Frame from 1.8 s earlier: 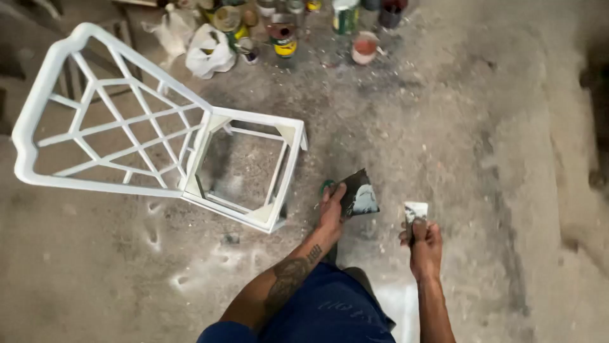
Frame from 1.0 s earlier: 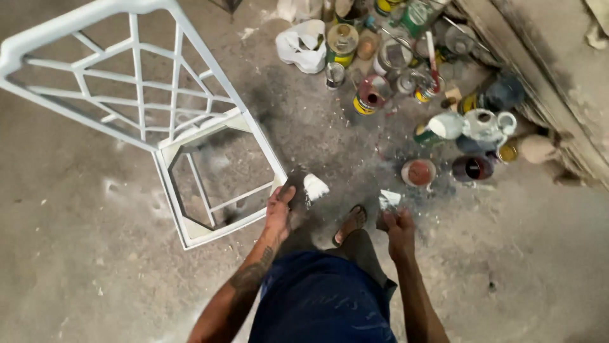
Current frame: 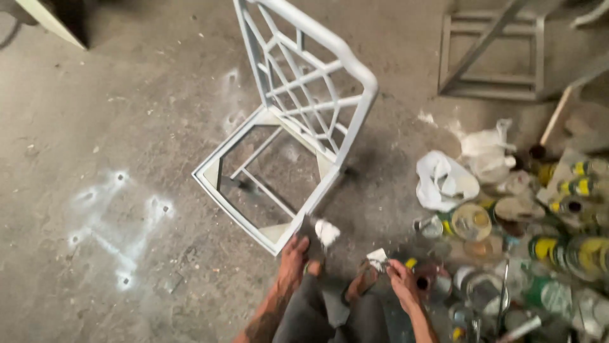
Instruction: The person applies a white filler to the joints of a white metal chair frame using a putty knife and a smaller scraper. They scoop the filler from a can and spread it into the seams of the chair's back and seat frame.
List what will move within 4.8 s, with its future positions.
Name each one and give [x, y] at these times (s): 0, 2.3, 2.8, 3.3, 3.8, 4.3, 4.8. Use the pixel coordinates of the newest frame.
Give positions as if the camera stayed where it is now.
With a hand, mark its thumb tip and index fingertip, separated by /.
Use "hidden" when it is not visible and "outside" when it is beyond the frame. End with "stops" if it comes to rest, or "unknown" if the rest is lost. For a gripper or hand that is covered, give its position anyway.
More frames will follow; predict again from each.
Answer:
wide metal putty blade: [319, 234] hidden hidden [294, 206] [319, 197] [321, 214] [323, 212]
small narrow scraper: [379, 260] [339, 188] [364, 168] [398, 144] [385, 198] [354, 214] [353, 212]
right hand: [387, 266]/[384, 260] [335, 176]/[340, 171] [355, 155]/[359, 158] [403, 136]/[394, 132] [382, 200]/[381, 192] [351, 222]/[351, 208] [347, 220]/[346, 211]

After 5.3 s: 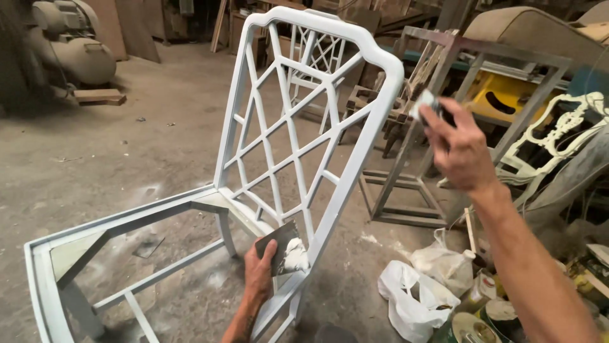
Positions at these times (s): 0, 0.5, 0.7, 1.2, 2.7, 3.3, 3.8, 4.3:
small narrow scraper: [430, 109] [419, 83] [416, 82] [416, 82] [416, 96] [413, 99] [410, 109] [416, 93]
right hand: [429, 130]/[420, 105] [419, 99]/[404, 83] [415, 99]/[401, 82] [417, 103]/[404, 82] [402, 119]/[400, 95] [401, 119]/[396, 96] [397, 125]/[401, 107] [402, 115]/[400, 91]

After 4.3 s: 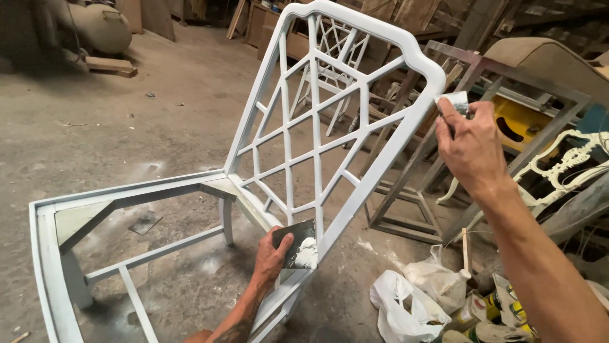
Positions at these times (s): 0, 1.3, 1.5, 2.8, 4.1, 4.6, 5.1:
wide metal putty blade: [296, 247] [291, 240] [290, 237] [334, 333] outside outside outside
small narrow scraper: [455, 105] [413, 200] [386, 243] outside outside outside outside
left hand: [291, 234]/[288, 242] [283, 230]/[279, 238] [283, 226]/[284, 235] [326, 319]/[321, 315] outside outside/[349, 342] [338, 340]/[332, 334]
right hand: [437, 124]/[439, 100] [415, 213]/[417, 195] [389, 258]/[388, 240] outside outside outside outside

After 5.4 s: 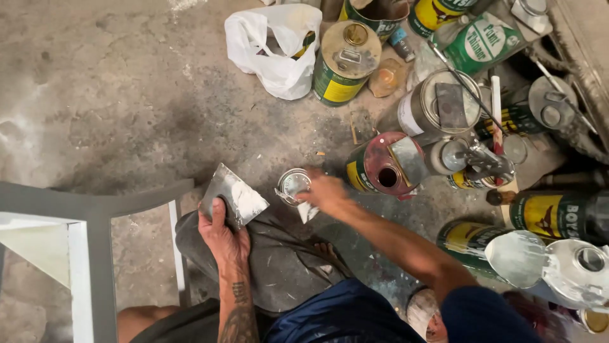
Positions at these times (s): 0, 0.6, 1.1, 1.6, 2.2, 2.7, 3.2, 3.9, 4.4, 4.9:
wide metal putty blade: [234, 197] [246, 185] [234, 185] [223, 194] [235, 188] [230, 188] [230, 190] [288, 208] [309, 212] [295, 200]
small narrow scraper: [307, 210] [403, 139] [393, 146] stops
small round can lid: [296, 185] [296, 185] [296, 185] [296, 185] [296, 185] [302, 188] [317, 201] [341, 220] stops
thin metal prying tool: [400, 165] hidden hidden hidden hidden [312, 172] [319, 179] [330, 189] [321, 196] [330, 197]
left hand: [217, 198]/[209, 199] [226, 183]/[223, 183] [216, 187]/[213, 186] [204, 195]/[202, 195] [212, 188]/[207, 185] [209, 191]/[206, 183] [207, 190]/[208, 184] [269, 193]/[269, 189] [297, 198]/[298, 201] [285, 189]/[285, 190]
right hand: [296, 201]/[315, 194] [412, 140]/[410, 139] [305, 199]/[310, 179] [306, 176]/[305, 190] [284, 208]/[304, 173] [316, 179]/[316, 174] [355, 206]/[364, 200] [334, 199]/[329, 201] [324, 205]/[318, 209] [341, 206]/[336, 201]

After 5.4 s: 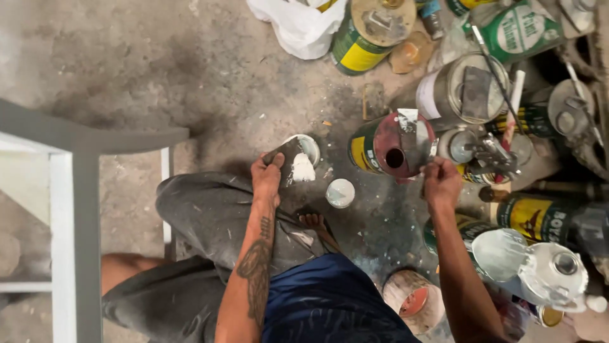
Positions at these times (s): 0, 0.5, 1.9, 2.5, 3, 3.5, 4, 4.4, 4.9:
wide metal putty blade: [291, 162] [294, 158] [288, 162] [285, 165] [290, 166] [290, 169] [279, 168] [304, 161] [303, 164]
small narrow scraper: [407, 128] [406, 122] [295, 160] [294, 159] [298, 162] [304, 162] [318, 154] [326, 163] [310, 164]
left hand: [279, 155]/[281, 157] [283, 153]/[281, 152] [300, 173]/[304, 170] [297, 171]/[302, 159] [297, 174]/[306, 166] [294, 173]/[297, 165] [286, 180]/[272, 167] [318, 181]/[321, 163] [306, 160]/[309, 157]
right hand: [434, 164]/[429, 161] [393, 137]/[421, 134] [294, 171]/[291, 166] [297, 166]/[293, 158] [300, 168]/[295, 159] [308, 162]/[306, 161] [321, 159]/[321, 155] [322, 171]/[316, 174] [309, 162]/[307, 163]

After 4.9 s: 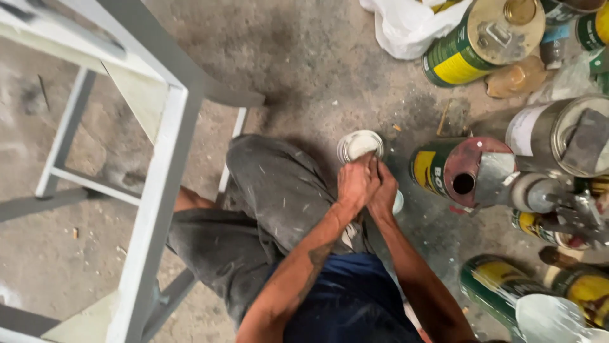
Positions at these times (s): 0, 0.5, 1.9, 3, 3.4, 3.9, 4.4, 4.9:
wide metal putty blade: [369, 160] [369, 151] [334, 124] [312, 129] [314, 127] [298, 121] [347, 106] [398, 112]
small narrow scraper: [375, 162] [375, 160] [347, 127] [326, 107] [339, 114] [353, 107] [319, 94] [309, 111]
left hand: [375, 158]/[377, 155] [371, 143]/[371, 155] [315, 111]/[313, 125] [317, 133]/[326, 128] [311, 135]/[318, 117] [302, 126]/[275, 102] [320, 101]/[327, 112] [315, 109]/[313, 97]
right hand: [373, 160]/[369, 161] [380, 172]/[378, 160] [350, 132]/[354, 114] [330, 129]/[325, 107] [347, 109]/[340, 97] [345, 120]/[356, 92] [333, 138]/[361, 102] [394, 117]/[397, 131]

